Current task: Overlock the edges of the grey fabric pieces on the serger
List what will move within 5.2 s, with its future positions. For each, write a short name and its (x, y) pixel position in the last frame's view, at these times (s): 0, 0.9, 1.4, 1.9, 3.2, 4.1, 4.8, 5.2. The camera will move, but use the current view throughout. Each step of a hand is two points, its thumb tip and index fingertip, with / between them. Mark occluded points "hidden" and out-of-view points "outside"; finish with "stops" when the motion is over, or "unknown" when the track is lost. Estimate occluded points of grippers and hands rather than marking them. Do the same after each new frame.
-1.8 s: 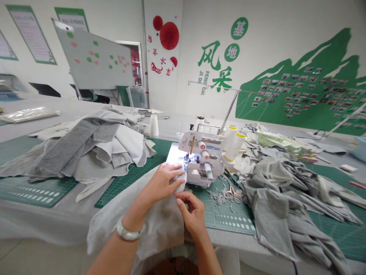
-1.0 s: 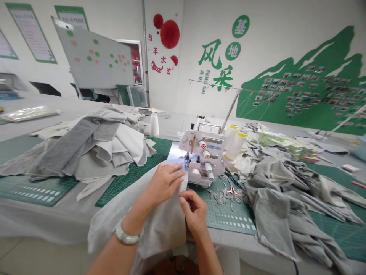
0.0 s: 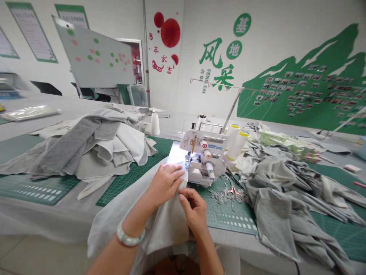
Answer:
light grey fabric piece: (158, 217) (159, 213) (158, 211) (158, 209) (153, 215) (151, 206) (150, 210) (151, 207)
left hand: (182, 178)/(187, 174) (181, 175)/(186, 172) (182, 178)/(188, 173) (182, 176)/(186, 174) (181, 178)/(185, 177) (171, 170)/(184, 170) (170, 177)/(185, 177) (172, 175)/(186, 174)
right hand: (181, 196)/(178, 194) (181, 194)/(178, 192) (183, 193)/(180, 191) (184, 192)/(181, 190) (183, 186)/(182, 181) (185, 185)/(182, 179) (186, 183)/(181, 178) (187, 189)/(183, 180)

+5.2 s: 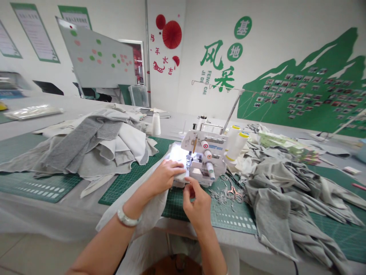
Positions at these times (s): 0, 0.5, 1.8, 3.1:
light grey fabric piece: (153, 205) (153, 203) (153, 204) (149, 211)
left hand: (174, 174)/(187, 173) (174, 170)/(185, 171) (182, 171)/(187, 168) (177, 180)/(181, 169)
right hand: (188, 188)/(184, 179) (188, 188)/(185, 177) (185, 189)/(185, 173) (173, 188)/(173, 186)

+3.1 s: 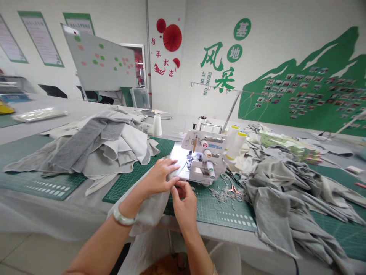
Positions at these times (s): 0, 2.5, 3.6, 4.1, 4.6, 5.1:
light grey fabric piece: (152, 208) (158, 188) (156, 208) (155, 209) (155, 205) (160, 203)
right hand: (174, 186)/(174, 184) (174, 188)/(177, 192) (180, 181)/(178, 185) (178, 186)/(182, 184) (181, 182)/(182, 174) (187, 178)/(186, 176)

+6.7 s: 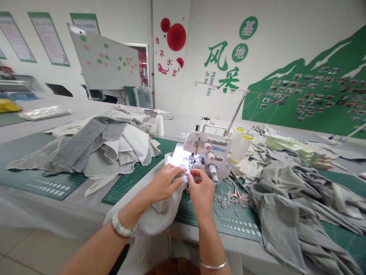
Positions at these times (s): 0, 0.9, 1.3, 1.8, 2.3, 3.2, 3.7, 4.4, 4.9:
light grey fabric piece: (158, 212) (156, 210) (157, 211) (163, 215) (161, 221) (163, 216) (164, 215) (163, 211) (162, 211)
left hand: (184, 181)/(189, 173) (188, 180)/(191, 174) (190, 180)/(192, 174) (192, 182)/(192, 173) (190, 188)/(191, 171) (187, 179)/(191, 171) (187, 181)/(190, 171) (186, 181)/(190, 169) (184, 181)/(191, 168)
right hand: (191, 173)/(189, 173) (190, 180)/(189, 178) (174, 194)/(174, 199) (179, 222)/(179, 227) (182, 215)/(180, 212) (188, 185)/(188, 191) (190, 185)/(191, 181) (189, 182)/(187, 179) (184, 182)/(186, 173)

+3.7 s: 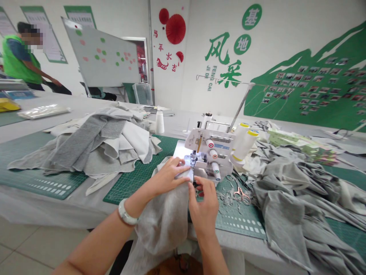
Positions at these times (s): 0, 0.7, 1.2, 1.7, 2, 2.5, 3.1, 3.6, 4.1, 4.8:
light grey fabric piece: (166, 214) (165, 210) (164, 210) (164, 205) (164, 209) (163, 207) (162, 211) (164, 213) stops
left hand: (189, 179)/(192, 169) (188, 179)/(192, 166) (185, 180)/(193, 166) (186, 130)/(185, 135) (200, 133)/(199, 136) unknown
right hand: (192, 184)/(194, 179) (191, 180)/(188, 177) (186, 180)/(187, 171) (187, 180)/(187, 172) (187, 181)/(187, 172) (186, 181)/(187, 171) (187, 182)/(187, 172) stops

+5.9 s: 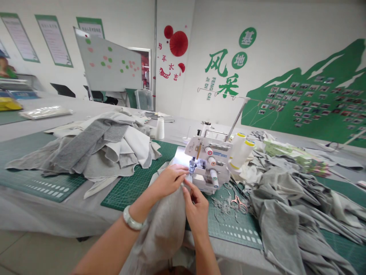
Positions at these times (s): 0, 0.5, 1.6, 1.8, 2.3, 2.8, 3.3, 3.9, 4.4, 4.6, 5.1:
light grey fabric piece: (165, 218) (165, 220) (165, 218) (165, 217) (165, 217) (166, 214) (164, 208) (165, 205) (167, 207) (167, 204) (169, 201)
left hand: (185, 175)/(192, 174) (182, 178)/(191, 178) (183, 177)/(191, 177) (183, 175)/(191, 176) (183, 177)/(191, 177) (182, 175)/(191, 175) (181, 171)/(190, 172) (176, 177)/(189, 176) (180, 182)/(191, 181) (180, 180)/(192, 179) (180, 178)/(190, 179)

